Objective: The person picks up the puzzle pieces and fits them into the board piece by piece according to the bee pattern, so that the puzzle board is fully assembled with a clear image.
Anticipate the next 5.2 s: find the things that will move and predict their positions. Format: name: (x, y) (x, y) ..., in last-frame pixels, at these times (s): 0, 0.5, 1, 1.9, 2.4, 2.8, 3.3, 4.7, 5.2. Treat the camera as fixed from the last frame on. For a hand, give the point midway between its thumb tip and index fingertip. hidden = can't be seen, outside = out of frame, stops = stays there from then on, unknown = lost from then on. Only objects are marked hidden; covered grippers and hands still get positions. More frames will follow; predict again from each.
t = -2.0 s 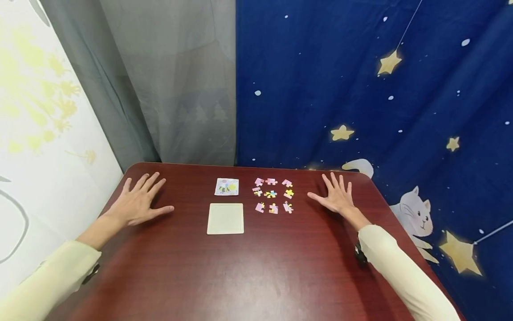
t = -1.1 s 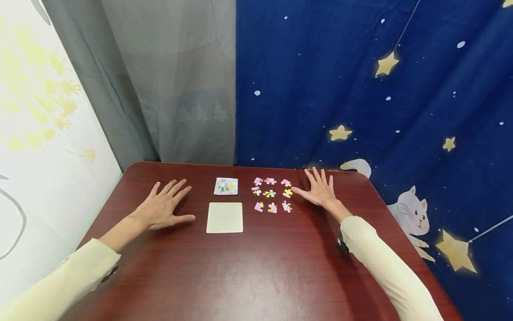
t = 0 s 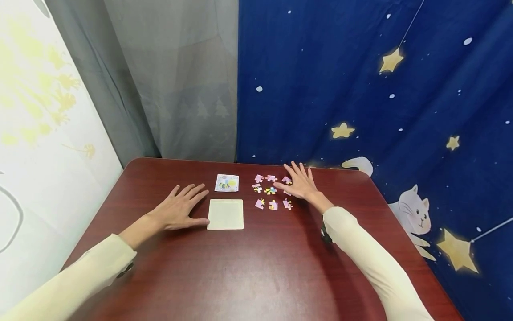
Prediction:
pink corner puzzle piece: (259, 178) (259, 178) (259, 178) (258, 178) (257, 178) (257, 178) (256, 178) (248, 182) (236, 190)
left hand: (203, 206) (208, 208) (210, 211) stops
right hand: (276, 174) (265, 175) (260, 176) (255, 179) (255, 178) (255, 179) (254, 178) (244, 182) (233, 190)

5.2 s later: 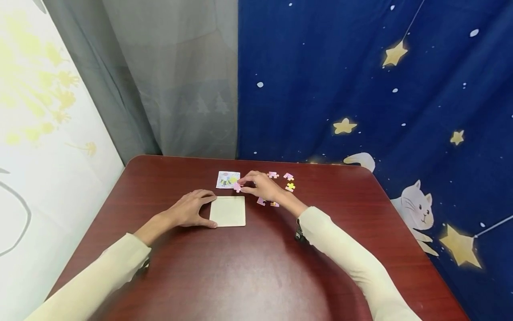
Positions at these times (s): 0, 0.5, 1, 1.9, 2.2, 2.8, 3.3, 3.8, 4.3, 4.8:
pink corner puzzle piece: (237, 187) (225, 196) (220, 202) stops
right hand: (234, 187) (222, 196) (216, 203) (214, 203) (214, 203) (216, 203) (217, 202) (225, 196) (244, 187) (258, 178)

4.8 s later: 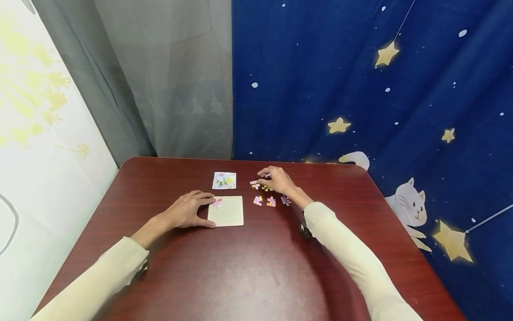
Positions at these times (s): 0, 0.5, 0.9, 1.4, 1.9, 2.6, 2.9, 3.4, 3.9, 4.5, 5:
pink edge puzzle piece: (268, 175) (268, 175) (268, 175) (266, 175) (263, 176) (255, 183) (250, 186) (238, 194) (229, 200) stops
right hand: (254, 178) (264, 173) (263, 174) (261, 175) (257, 177) (249, 184) (244, 187) (233, 195) (225, 201) stops

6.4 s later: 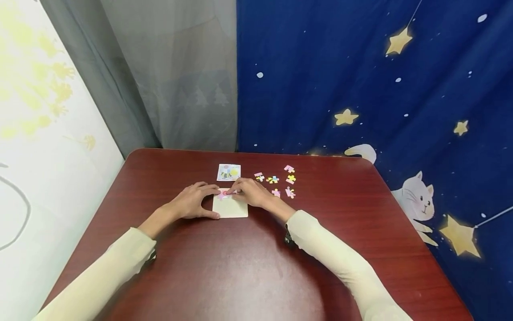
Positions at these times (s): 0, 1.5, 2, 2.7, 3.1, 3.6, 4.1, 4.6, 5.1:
right hand: (225, 195) (232, 192) (247, 181) (269, 168) (277, 167) stops

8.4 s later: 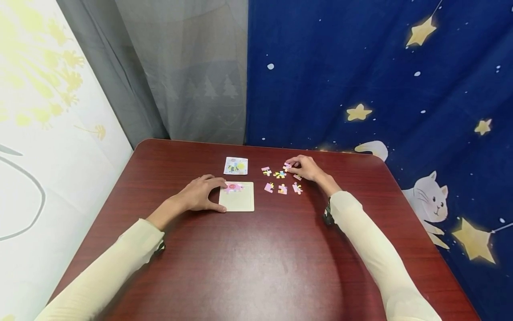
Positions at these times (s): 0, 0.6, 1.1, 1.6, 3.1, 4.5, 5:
pink corner puzzle piece: (287, 166) (284, 167) (278, 169) (270, 173) (248, 187) stops
right hand: (283, 166) (279, 166) (273, 169) (266, 174) (243, 188) stops

